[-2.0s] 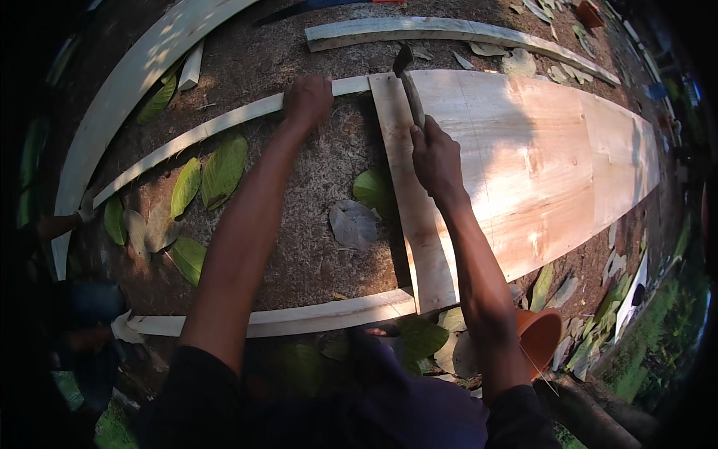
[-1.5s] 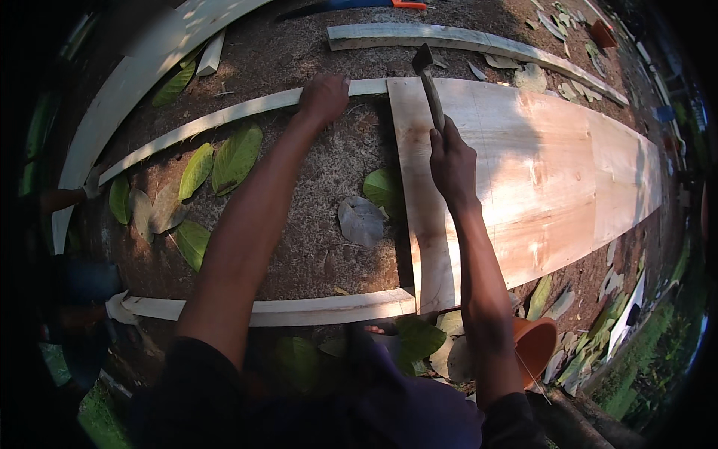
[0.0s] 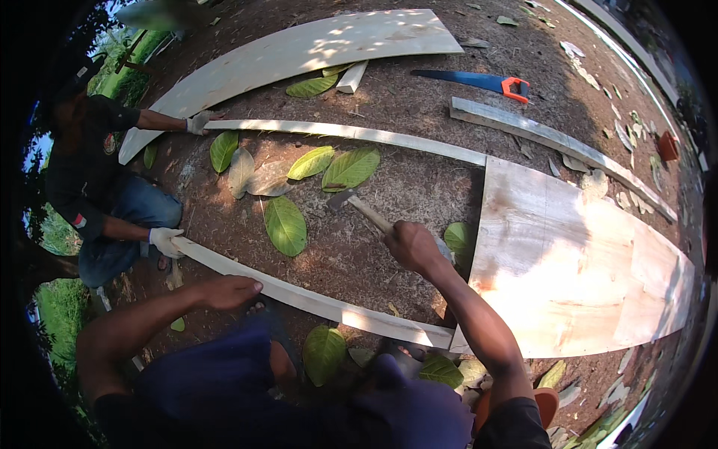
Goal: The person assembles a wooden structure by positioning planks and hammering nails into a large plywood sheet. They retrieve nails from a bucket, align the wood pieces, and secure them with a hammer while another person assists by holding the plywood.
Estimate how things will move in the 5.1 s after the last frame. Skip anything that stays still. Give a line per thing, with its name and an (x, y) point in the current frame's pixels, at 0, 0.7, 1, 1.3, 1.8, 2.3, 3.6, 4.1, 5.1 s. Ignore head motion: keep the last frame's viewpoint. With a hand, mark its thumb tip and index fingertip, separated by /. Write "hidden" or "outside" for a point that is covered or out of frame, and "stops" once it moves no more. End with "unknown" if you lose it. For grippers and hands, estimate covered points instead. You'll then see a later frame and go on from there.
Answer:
hatchet with wooden handle: (368, 212) (348, 153) (218, 240) (125, 345) hidden hidden (360, 10) (460, 107) (427, 36)
orange bucket of nails: (536, 406) (542, 411) (510, 424) (511, 436) (544, 392) (616, 257) (498, 12) (470, 11) (473, 10)
long pale plywood sheet: (286, 56) (286, 56) (286, 56) (286, 56) (286, 56) (286, 56) (286, 56) (352, 86) (319, 56)
left hand: (259, 285)/(258, 287) (348, 182)/(343, 182) (211, 266)/(203, 264) (122, 389)/(120, 381) (153, 444)/(161, 442) (143, 443)/outside outside/(413, 16) (457, 95)/(461, 104) (436, 22)/(454, 39)
right hand: (389, 237)/(401, 239) (515, 426)/(548, 418) outside outside (566, 424)/(564, 431) (665, 295)/(657, 314) (517, 1)/(521, 10) outside (475, 2)/(476, 4)

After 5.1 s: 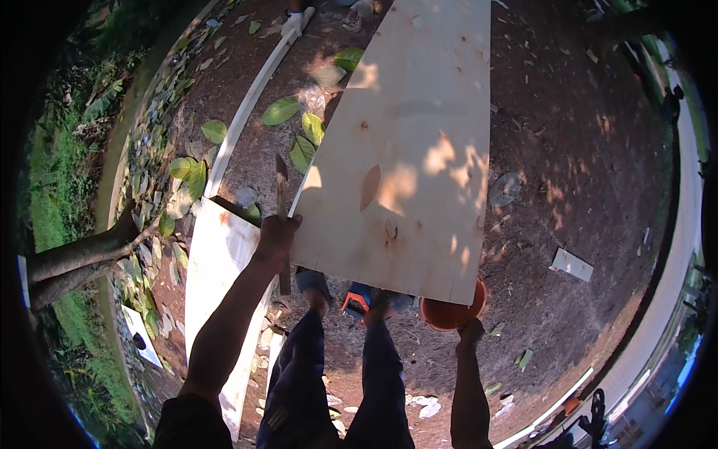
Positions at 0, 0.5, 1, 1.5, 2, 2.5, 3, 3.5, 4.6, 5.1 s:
hatchet with wooden handle: (282, 204) (188, 181) (159, 177) (175, 202) (218, 329) (250, 387) (320, 410) (468, 421) (358, 302) (386, 308)
orange bucket of nails: (453, 308) (430, 265) (438, 265) (460, 278) (452, 218) (445, 106) (456, 89) (453, 89) (453, 89) (439, 87)
long pale plywood sheet: (413, 135) (346, 139) (295, 140) (311, 94) stops
left hand: (299, 218)/(294, 227) (205, 193)/(203, 204) (155, 195)/(152, 198) (173, 221)/(171, 211) (210, 342)/(207, 337) (268, 398)/(274, 397) (420, 430)/(398, 420) (509, 428)/(500, 424) (364, 306)/(352, 305) (385, 312)/(375, 312)
right hand: (468, 317)/(464, 316) (445, 278)/(441, 283) (457, 275)/(454, 282) (482, 295)/(484, 295) (492, 220)/(494, 220) (471, 113)/(473, 115) (456, 89)/(459, 90) (549, 226)/(561, 227) (472, 54)/(475, 43) (447, 57)/(453, 60)

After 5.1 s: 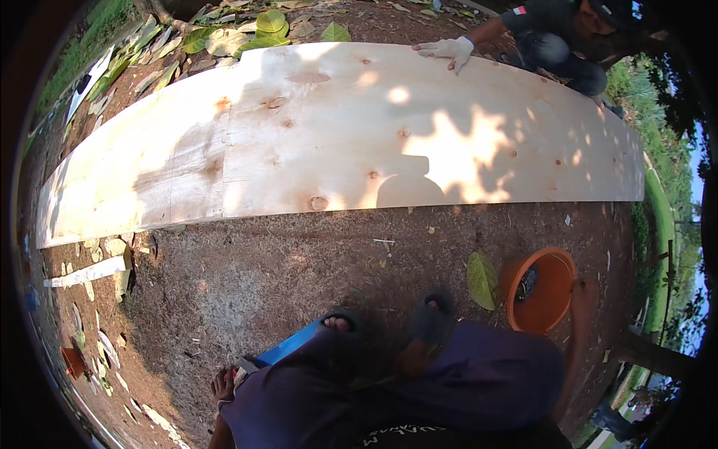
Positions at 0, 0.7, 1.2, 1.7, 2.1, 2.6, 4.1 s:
hatchet with wooden handle: (240, 375) hidden hidden (270, 280) (308, 285) (310, 283) (299, 283)
orange bucket of nails: (538, 290) (512, 254) stops
handful of nails: hidden hidden hidden hidden (496, 241) (514, 243) (377, 248)
left hand: (235, 377)/(227, 366) (207, 340)/(201, 329) (198, 325)/(192, 315) (259, 292)/(259, 282) (286, 293)/(288, 288) (288, 289)/(292, 278) (372, 234)/(389, 234)
right hand: (577, 280)/(576, 286) (561, 229)/(565, 221) (506, 245)/(504, 232) (476, 244)/(478, 228) (495, 247)/(492, 240) (513, 245)/(512, 239) (378, 256)/(377, 232)

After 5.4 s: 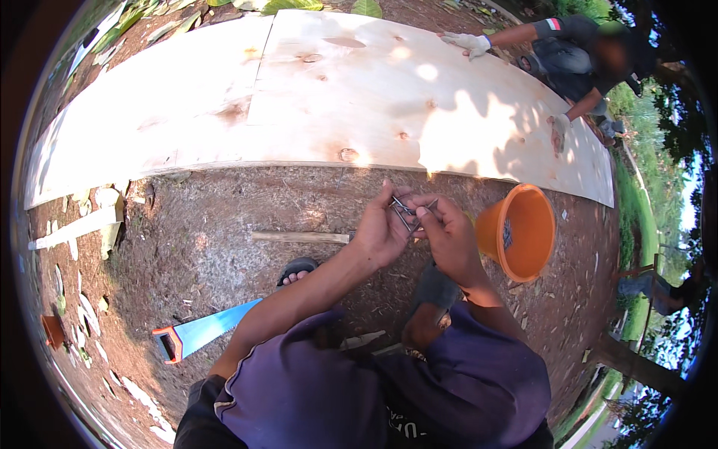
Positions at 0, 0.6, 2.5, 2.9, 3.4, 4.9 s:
hatchet with wooden handle: (312, 238) (312, 238) (312, 238) (291, 237) (313, 206) (284, 135)
handful of nails: (405, 214) (408, 220) (296, 224) (259, 224) hidden hidden
left hand: (385, 182)/(406, 191) (405, 195)/(418, 202) (304, 214)/(310, 216) (265, 214)/(270, 214) (234, 117)/(233, 114) (256, 120)/(256, 119)
right hand: (418, 210)/(409, 201) (443, 196)/(433, 190) (327, 205)/(327, 200) (299, 235)/(297, 224) (318, 218)/(319, 213) (291, 156)/(294, 153)

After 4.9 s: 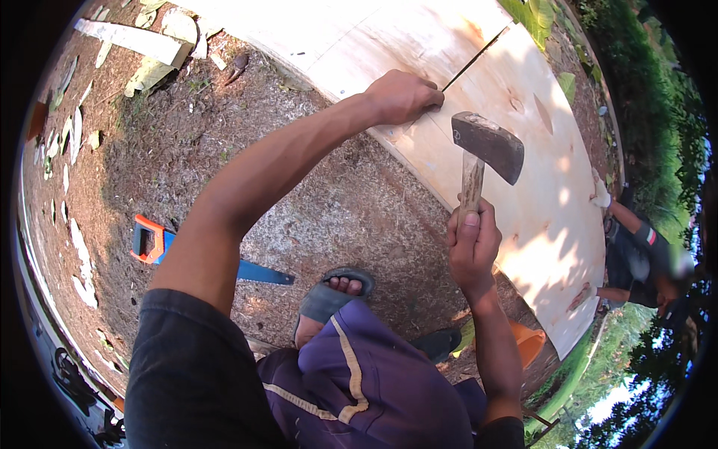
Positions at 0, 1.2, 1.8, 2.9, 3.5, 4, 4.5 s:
hatchet with wooden handle: (472, 183) (438, 187) (434, 186) (428, 182) (430, 183) (449, 179) (435, 198)
single nail: hidden hidden hidden (415, 131) (420, 141) (419, 143) (421, 148)
left hand: (434, 109)/(433, 105) (391, 144)/(393, 134) (373, 190)/(361, 186) (412, 135)/(409, 131) (414, 144)/(414, 137) (411, 146)/(412, 140) (420, 124)/(413, 122)
right hand: (463, 212)/(458, 200) (435, 208)/(431, 217) (431, 210)/(425, 220) (425, 205)/(421, 215) (428, 210)/(420, 218) (444, 213)/(442, 211) (427, 225)/(428, 231)

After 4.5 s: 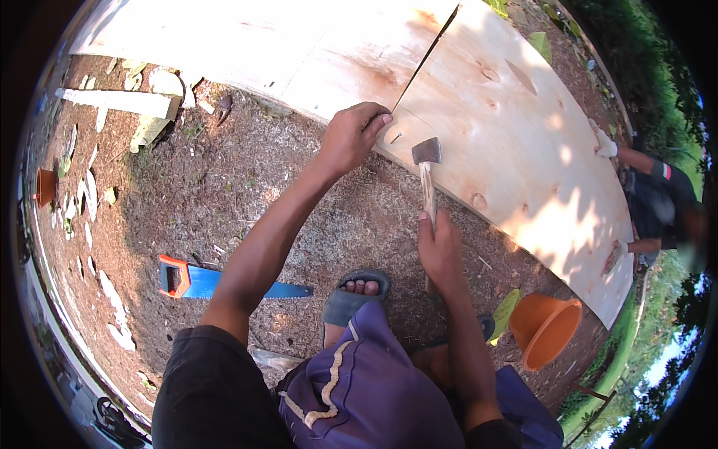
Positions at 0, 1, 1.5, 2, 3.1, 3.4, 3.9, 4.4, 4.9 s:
hatchet with wooden handle: (427, 185) (426, 167) (424, 164) (426, 175) (471, 182) (412, 183) (406, 190) (412, 178) (377, 234)
left hand: (391, 119)/(385, 119) (418, 113)/(392, 91) (419, 108)/(392, 87) (424, 110)/(398, 89) (416, 113)/(390, 101) (420, 108)/(393, 96) (415, 110)/(387, 99) (411, 87)/(385, 92) (312, 161)/(317, 172)
right hand: (425, 213)/(429, 220) (428, 204)/(433, 212) (427, 202)/(434, 205) (426, 212)/(432, 221) (448, 234)/(448, 232) (417, 221)/(422, 222) (406, 228)/(415, 229) (410, 216)/(418, 220) (415, 243)/(421, 242)

